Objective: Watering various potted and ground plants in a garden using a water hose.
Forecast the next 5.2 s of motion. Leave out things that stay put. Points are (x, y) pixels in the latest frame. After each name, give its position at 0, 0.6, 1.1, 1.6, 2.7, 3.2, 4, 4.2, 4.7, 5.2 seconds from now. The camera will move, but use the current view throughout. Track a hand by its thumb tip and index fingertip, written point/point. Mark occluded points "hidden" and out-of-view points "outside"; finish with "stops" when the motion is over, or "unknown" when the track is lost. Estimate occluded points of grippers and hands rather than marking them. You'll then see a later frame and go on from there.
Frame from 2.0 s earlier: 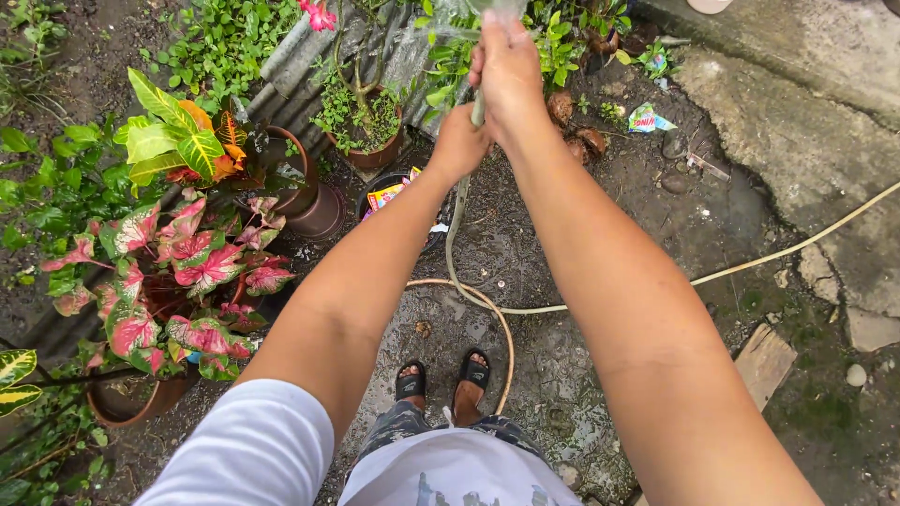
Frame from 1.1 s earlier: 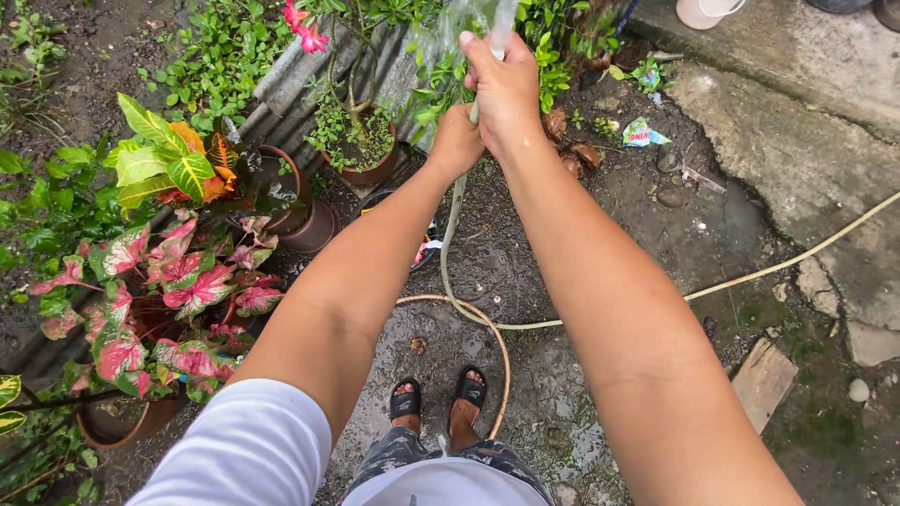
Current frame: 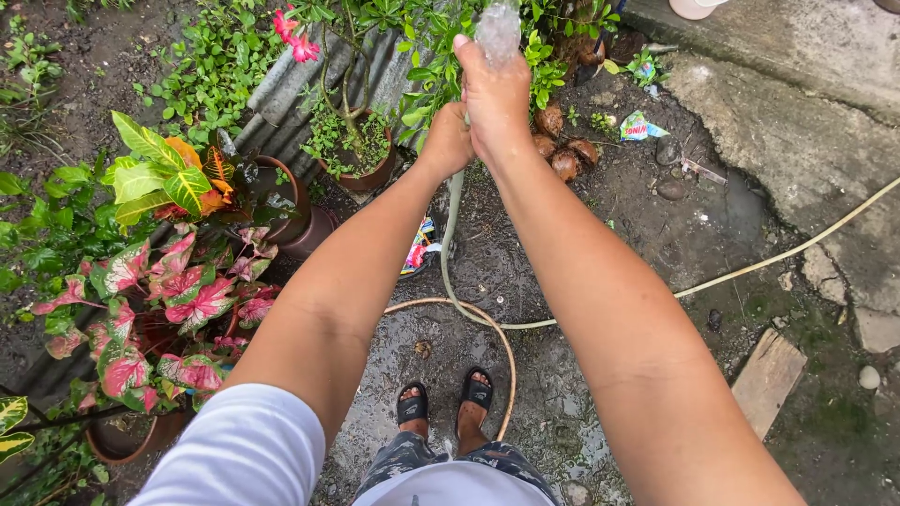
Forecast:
garden hose: (454, 205) (450, 244) (460, 239) (480, 297) (476, 249) (354, 185) outside (68, 223) (185, 142) (227, 155)
left hand: (490, 130)/(490, 126) (468, 161)/(473, 170) (450, 247)/(447, 281) (476, 287)/(465, 302) (443, 332)/(413, 315) (311, 313)/(303, 314) outside outside outside outside
right hand: (461, 42)/(472, 45) (455, 98)/(446, 99) (538, 293)/(534, 293) (507, 310)/(510, 304) (493, 213)/(493, 215) (309, 91)/(307, 79) outside (75, 235)/(49, 214) (187, 153)/(177, 128) (226, 162)/(222, 139)

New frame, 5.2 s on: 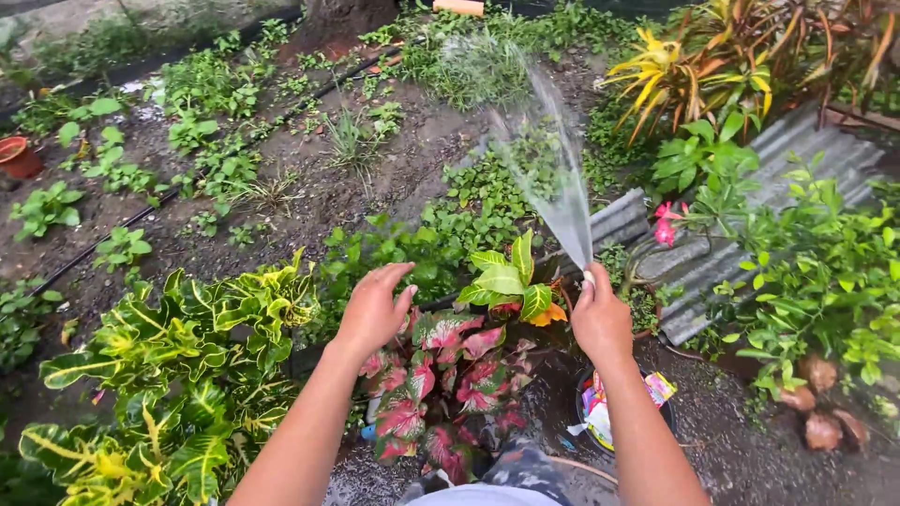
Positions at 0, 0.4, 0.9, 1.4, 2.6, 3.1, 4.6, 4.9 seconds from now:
garden hose: (588, 278) (608, 282) (660, 268) (633, 273) (603, 288) (587, 296) (718, 243) (692, 248)
left hand: (411, 291)/(408, 266) (436, 287)/(432, 264) (462, 291)/(449, 267) (460, 303)/(445, 279) (450, 308)/(434, 285) (450, 304)/(435, 281) (438, 229)/(424, 197) (435, 237)/(418, 204)
right hand: (585, 284)/(589, 265) (606, 286)/(609, 268) (657, 273)/(657, 255) (632, 278)/(629, 260) (605, 295)/(597, 274) (590, 303)/(579, 286) (609, 157)/(600, 142) (582, 166)/(572, 153)

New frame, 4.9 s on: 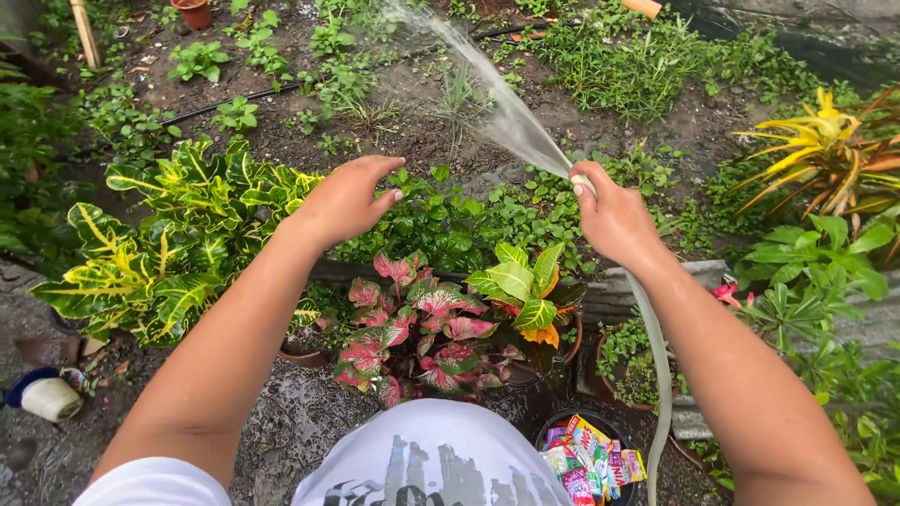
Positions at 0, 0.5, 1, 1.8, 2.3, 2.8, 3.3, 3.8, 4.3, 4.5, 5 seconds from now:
garden hose: (651, 320) (652, 327) (637, 379) (623, 390) (625, 412) (617, 392) (618, 415) (614, 415) (632, 481) (639, 501) (654, 486)
left hand: (399, 196)/(400, 159) (396, 196)/(399, 163) (398, 210)/(403, 179) (389, 223)/(393, 193) (386, 226)/(394, 196) (387, 228)/(393, 200) (387, 231)/(391, 202) (392, 232)/(397, 202) (422, 235)/(430, 205) (443, 243)/(453, 215) (483, 253)/(493, 226)
right hand: (576, 189)/(575, 173) (583, 180)/(581, 164) (529, 208)/(525, 191) (523, 226)/(521, 212) (509, 256)/(503, 244) (524, 246)/(520, 231) (499, 268)/(494, 252) (508, 263)/(503, 247) (562, 255)/(560, 239) (594, 257)/(595, 244) (663, 284)/(669, 270)

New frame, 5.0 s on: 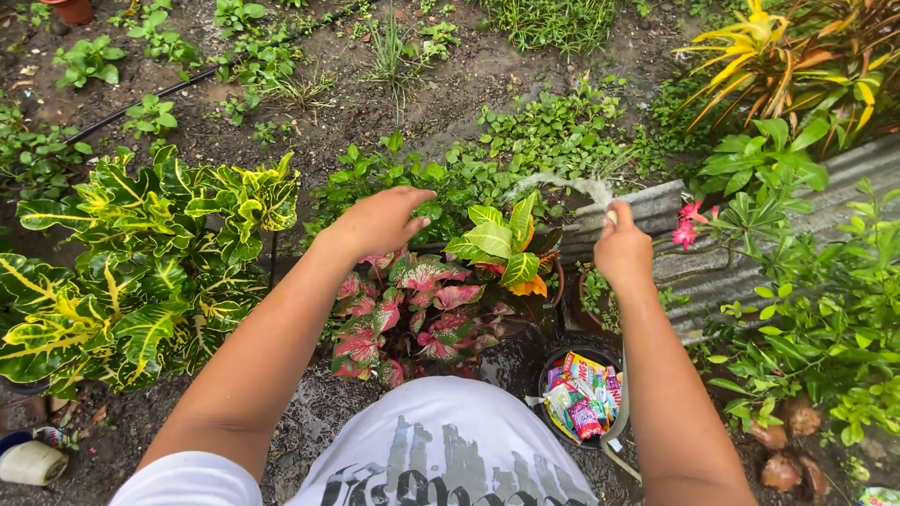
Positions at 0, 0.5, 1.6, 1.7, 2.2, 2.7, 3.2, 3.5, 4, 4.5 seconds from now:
garden hose: (623, 408) (630, 412) (604, 442) (604, 442) (597, 455) (612, 443) (585, 287) (596, 276) (553, 272) (507, 264)
left hand: (426, 223)/(432, 193) (441, 224)/(450, 196) (455, 224)/(465, 197) (458, 224)/(467, 197) (463, 226)/(474, 199) (463, 228)/(474, 201) (462, 228)/(474, 201) (450, 228)/(462, 200) (434, 230)/(445, 202) (409, 226)/(416, 198)
right hand: (608, 220)/(612, 205) (639, 232)/(646, 221) (586, 254)/(592, 240) (601, 255)/(608, 243) (585, 288)/(590, 273) (631, 290)/(639, 279) (581, 288)/(586, 273) (590, 278)/(595, 265) (547, 278)/(546, 263) (503, 269)/(501, 252)

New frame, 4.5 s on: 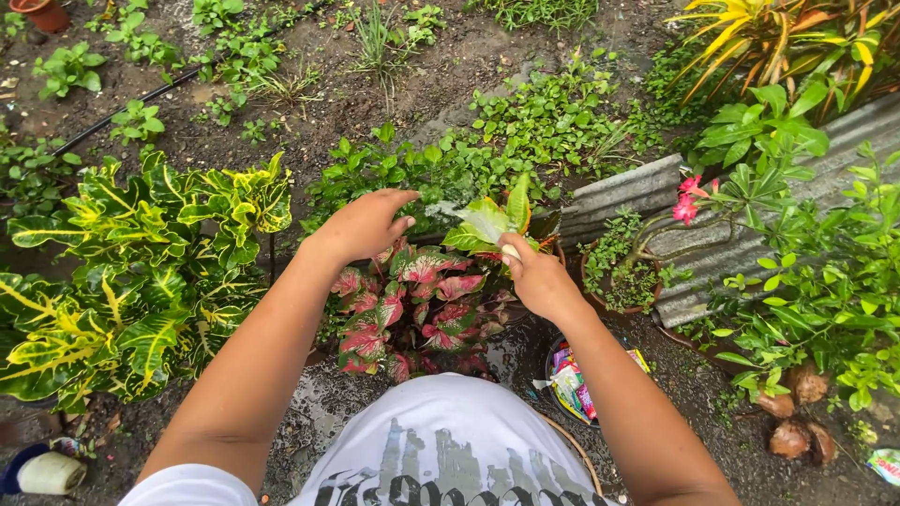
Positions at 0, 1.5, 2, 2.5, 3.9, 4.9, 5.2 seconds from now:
garden hose: (510, 253) (582, 224) (600, 220) (600, 224) (591, 230) (560, 337) (561, 341)
left hand: (410, 222)/(416, 194) (391, 217)/(399, 191) (396, 217)/(405, 192) (395, 219)/(404, 193) (407, 222)/(414, 198) (414, 230)/(418, 203) (413, 231)/(420, 206)
right hand: (506, 258)/(503, 241) (575, 227)/(580, 209) (593, 223)/(595, 206) (593, 228)/(596, 210) (582, 233)/(589, 216) (527, 220)/(525, 214) (527, 225)/(528, 220)

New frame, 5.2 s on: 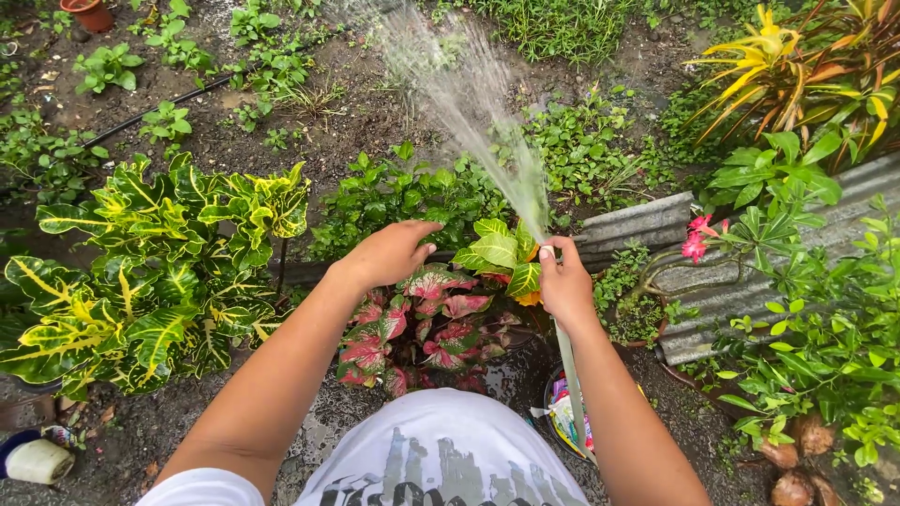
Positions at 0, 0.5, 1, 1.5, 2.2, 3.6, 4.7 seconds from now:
garden hose: (570, 368) (570, 371) (552, 370) (544, 372) (540, 375) (483, 265) (455, 292)
left hand: (431, 249)/(439, 225) (430, 248)/(437, 224) (422, 177)/(408, 155) (366, 164)/(389, 165) (391, 139)/(401, 138) (355, 177)/(368, 171) (360, 181)/(363, 173)
right hand: (542, 252)/(543, 247) (539, 256)/(541, 251) (516, 270)/(521, 262) (508, 269)/(515, 259) (507, 271)/(514, 265) (474, 268)/(479, 259) (446, 295)/(447, 287)

